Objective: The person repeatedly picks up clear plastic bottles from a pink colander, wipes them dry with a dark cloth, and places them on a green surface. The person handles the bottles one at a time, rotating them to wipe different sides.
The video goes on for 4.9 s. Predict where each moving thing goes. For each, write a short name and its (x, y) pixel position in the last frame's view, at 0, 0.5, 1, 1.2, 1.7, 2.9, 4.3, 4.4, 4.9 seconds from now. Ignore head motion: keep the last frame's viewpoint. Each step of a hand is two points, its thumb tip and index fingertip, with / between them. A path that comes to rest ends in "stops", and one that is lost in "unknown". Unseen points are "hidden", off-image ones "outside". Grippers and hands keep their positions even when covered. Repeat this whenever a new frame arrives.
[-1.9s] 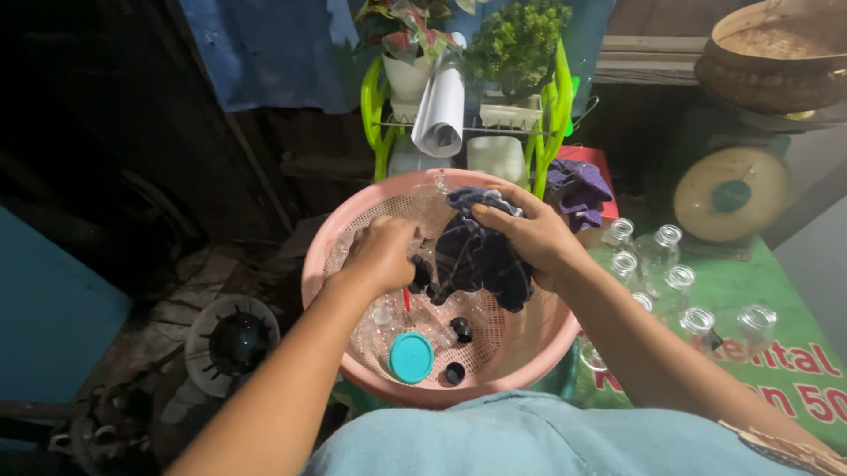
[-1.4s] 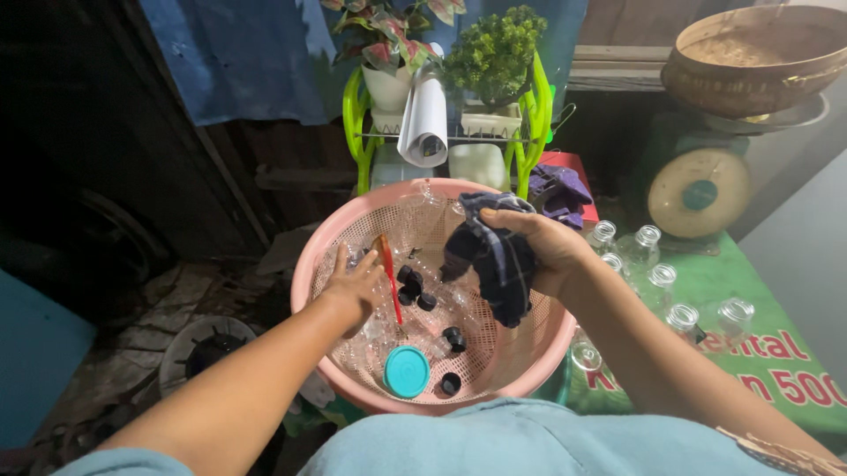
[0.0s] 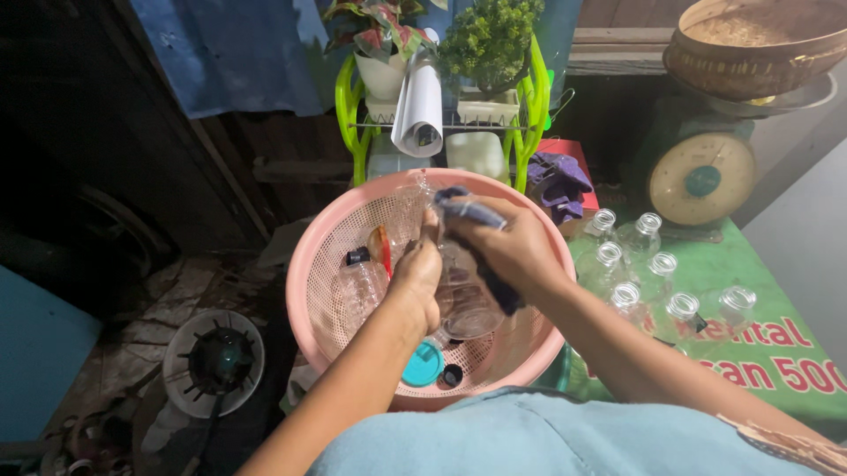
dark plaid cloth: (479, 241) (470, 266) (512, 239) (509, 247) (517, 239) (527, 244) (451, 250) (438, 256) (458, 238)
clear plastic bottle: (461, 280) (446, 272) (475, 258) (471, 263) (474, 256) (472, 255) (411, 228) (408, 239) (420, 223)
left hand: (428, 214)/(461, 239) (420, 211)/(431, 239) (435, 196)/(470, 219) (451, 201)/(448, 229) (456, 190)/(465, 220) (445, 189)/(492, 215) (420, 167)/(444, 190) (405, 171)/(438, 193) (406, 161)/(439, 177)
right hand: (457, 227)/(454, 213) (450, 256)/(451, 228) (487, 199)/(475, 192) (492, 204)/(482, 195) (496, 192)/(480, 201) (510, 189)/(486, 190) (432, 250)/(435, 212) (439, 279)/(426, 224) (440, 277)/(447, 198)

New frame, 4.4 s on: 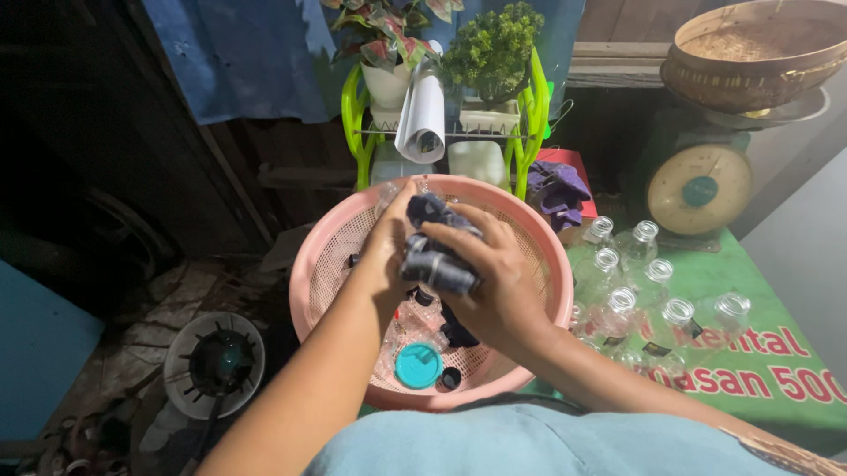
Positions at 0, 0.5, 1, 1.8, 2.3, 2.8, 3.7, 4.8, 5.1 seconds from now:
dark plaid cloth: (439, 262) (459, 244) (531, 201) (551, 187) (534, 197) (537, 204) (455, 190) (488, 235) (496, 230)
clear plastic bottle: (410, 245) (423, 229) (448, 164) (493, 250) (485, 225) (487, 276) (414, 234) (435, 269) (449, 287)
left hand: (408, 178)/(440, 200) (409, 168)/(441, 184) (458, 108)/(427, 116) (539, 269)/(481, 185) (518, 249)/(457, 187) (496, 257)/(512, 233) (451, 262)/(432, 211) (459, 287)/(408, 228) (455, 262)/(473, 271)
right hand: (441, 285)/(428, 230) (442, 282)/(449, 204) (555, 146)/(512, 149) (501, 151)/(494, 135) (489, 155)/(498, 155) (502, 158)/(487, 151) (440, 124)/(452, 110) (435, 194)/(444, 195) (459, 175)/(451, 180)

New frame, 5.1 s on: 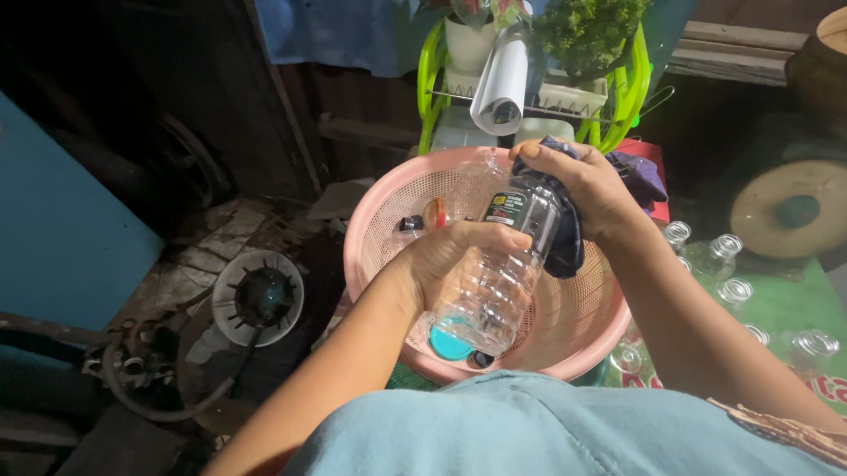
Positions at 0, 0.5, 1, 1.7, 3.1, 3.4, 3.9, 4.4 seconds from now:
dark plaid cloth: (559, 214) (541, 225) (476, 261) (539, 230) (556, 268) (534, 250) (422, 247) (398, 252)
clear plastic bottle: (500, 264) (485, 265) (440, 202) (490, 215) (515, 234) (490, 223) (408, 207) (392, 228)
left hand: (513, 240)/(528, 253) (516, 281)/(469, 205) (463, 169)/(438, 177) (471, 163)/(452, 163) (499, 156)/(514, 167) (467, 140)/(513, 175) (393, 139)/(416, 170) (377, 158)/(399, 183)
right hand: (531, 149)/(520, 154) (532, 143)/(520, 161) (457, 206)/(473, 162) (541, 141)/(499, 168) (543, 179)/(519, 190) (561, 203)/(544, 208) (591, 282)/(636, 266) (610, 305)/(624, 291)

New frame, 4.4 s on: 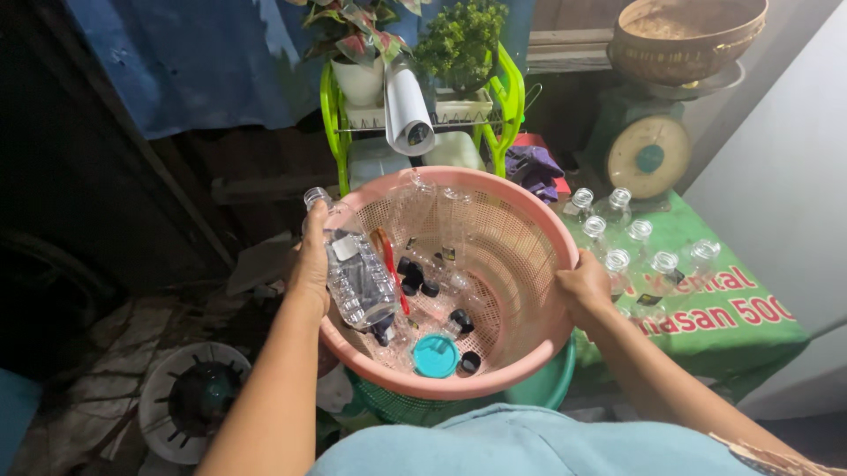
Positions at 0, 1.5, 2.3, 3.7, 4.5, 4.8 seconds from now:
dark plaid cloth: (365, 288) (613, 258) (716, 240) outside (823, 165) outside
clear plastic bottle: (352, 267) (673, 191) (744, 149) (759, 155) (761, 160) (763, 165)
pink plastic colander: (441, 280) (415, 275) stops
left hand: (321, 204)/(344, 223) (696, 140)/(639, 138) (740, 95)/(753, 108) (777, 112)/(757, 144) (739, 113)/(754, 148) (759, 112)/(749, 153)
right hand: (559, 272)/(564, 256) (692, 194)/(673, 139) (806, 137)/(729, 153) outside (845, 142)/(801, 151) outside

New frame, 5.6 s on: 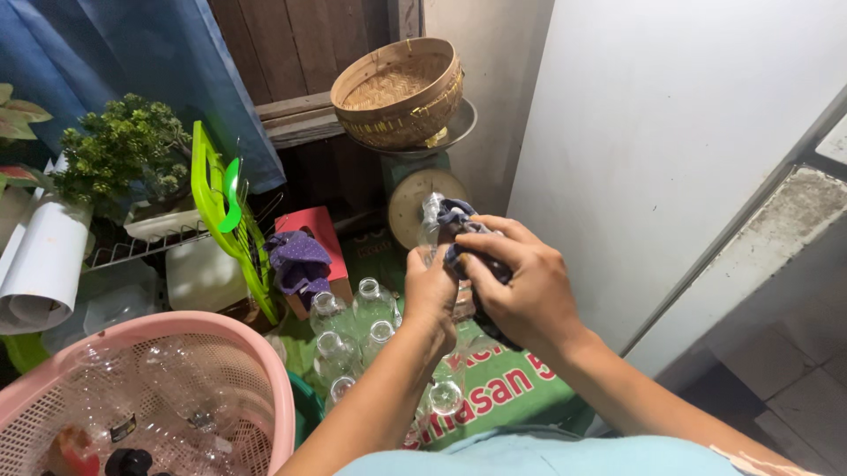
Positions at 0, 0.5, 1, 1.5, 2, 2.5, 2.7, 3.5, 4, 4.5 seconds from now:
dark plaid cloth: (474, 258) (486, 299) (491, 255) (483, 279) (514, 286) (497, 265) (510, 254) (517, 247) (503, 276) (495, 235)
clear plastic bottle: (447, 264) (442, 285) (467, 298) (452, 286) (477, 291) (477, 293) (483, 287) (486, 283) (464, 286) (472, 286)
left hand: (453, 229)/(445, 242) (422, 236)/(427, 265) (449, 245)/(460, 269) (442, 233)/(452, 261) (452, 237)/(459, 266) (461, 239)/(458, 266) (458, 235)/(469, 259) (445, 243)/(459, 248) (449, 240)/(421, 262) (456, 235)/(457, 256)
right hand: (474, 260)/(466, 240) (482, 275)/(474, 273) (482, 228)/(477, 222) (478, 270)/(479, 250) (494, 253)/(482, 263) (489, 252)/(491, 231) (503, 224)/(493, 220) (509, 216)/(499, 210) (496, 253)/(492, 243) (491, 218)/(491, 205)

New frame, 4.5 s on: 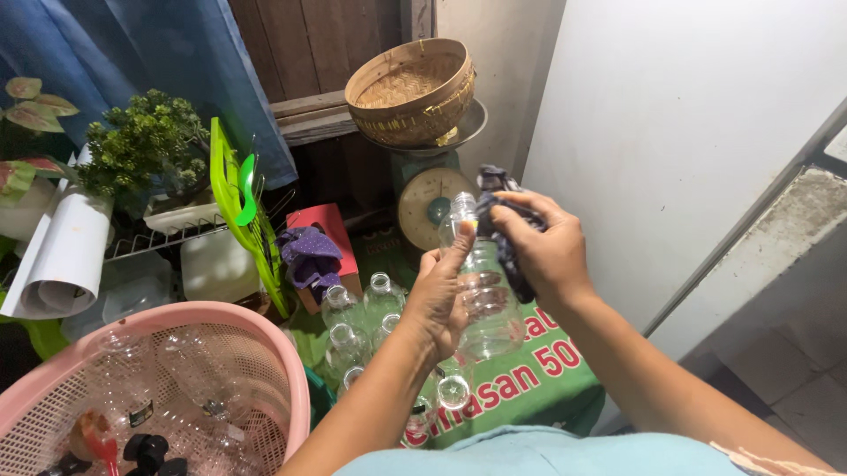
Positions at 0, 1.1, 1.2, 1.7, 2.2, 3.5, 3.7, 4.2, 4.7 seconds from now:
dark plaid cloth: (503, 227) (514, 264) (512, 278) (462, 246) (497, 247) (527, 260) (507, 225) (536, 255) (503, 222)
clear plastic bottle: (479, 278) (475, 278) (466, 273) (454, 292) (460, 268) (492, 270) (501, 278) (501, 258) (490, 262)
left hand: (464, 227)/(464, 249) (460, 230)/(482, 242) (444, 226)/(477, 243) (456, 214)/(477, 223) (440, 218)/(479, 221) (479, 202)/(501, 238) (476, 202)/(511, 219) (467, 206)/(482, 236) (468, 196)/(495, 222)
right hand: (499, 211)/(499, 199) (511, 239)/(502, 241) (505, 256)/(495, 260) (478, 296)/(463, 271) (511, 289)/(505, 270) (526, 264)/(524, 234) (523, 252)/(511, 215) (529, 227)/(520, 230) (506, 235)/(503, 208)

